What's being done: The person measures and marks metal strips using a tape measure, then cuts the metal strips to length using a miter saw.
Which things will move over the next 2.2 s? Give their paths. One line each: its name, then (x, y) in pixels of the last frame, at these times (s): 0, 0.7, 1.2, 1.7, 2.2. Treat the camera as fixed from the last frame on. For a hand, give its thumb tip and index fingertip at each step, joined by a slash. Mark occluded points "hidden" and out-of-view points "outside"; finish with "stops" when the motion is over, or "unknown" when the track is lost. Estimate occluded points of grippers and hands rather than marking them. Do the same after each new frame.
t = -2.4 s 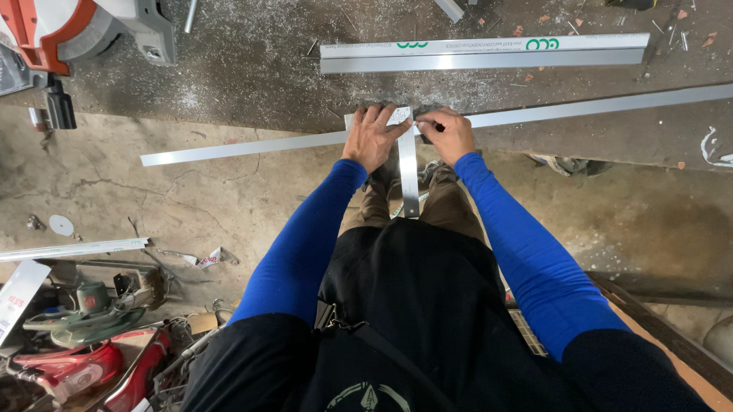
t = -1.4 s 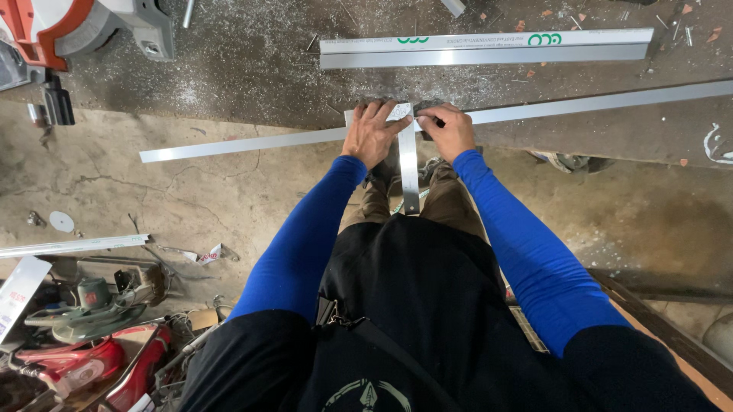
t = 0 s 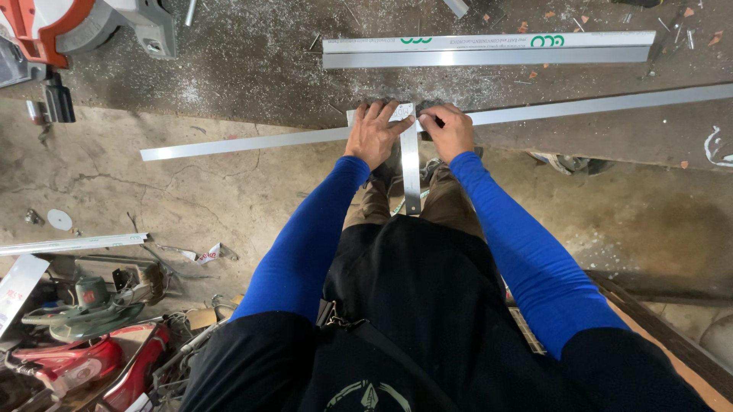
metal try square: (409, 149) (407, 149) (408, 148) (402, 149) (395, 103)
small thin metal scriber: (421, 118) (421, 125) (422, 121) (433, 113) (441, 91)
left hand: (394, 131)/(411, 118) (392, 132)/(411, 118) (391, 130)/(411, 117) (386, 137)/(398, 120) (368, 102)/(366, 79)
right hand: (423, 118)/(425, 112) (423, 126)/(423, 121) (421, 121)/(421, 116) (435, 108)/(434, 109) (446, 88)/(444, 92)

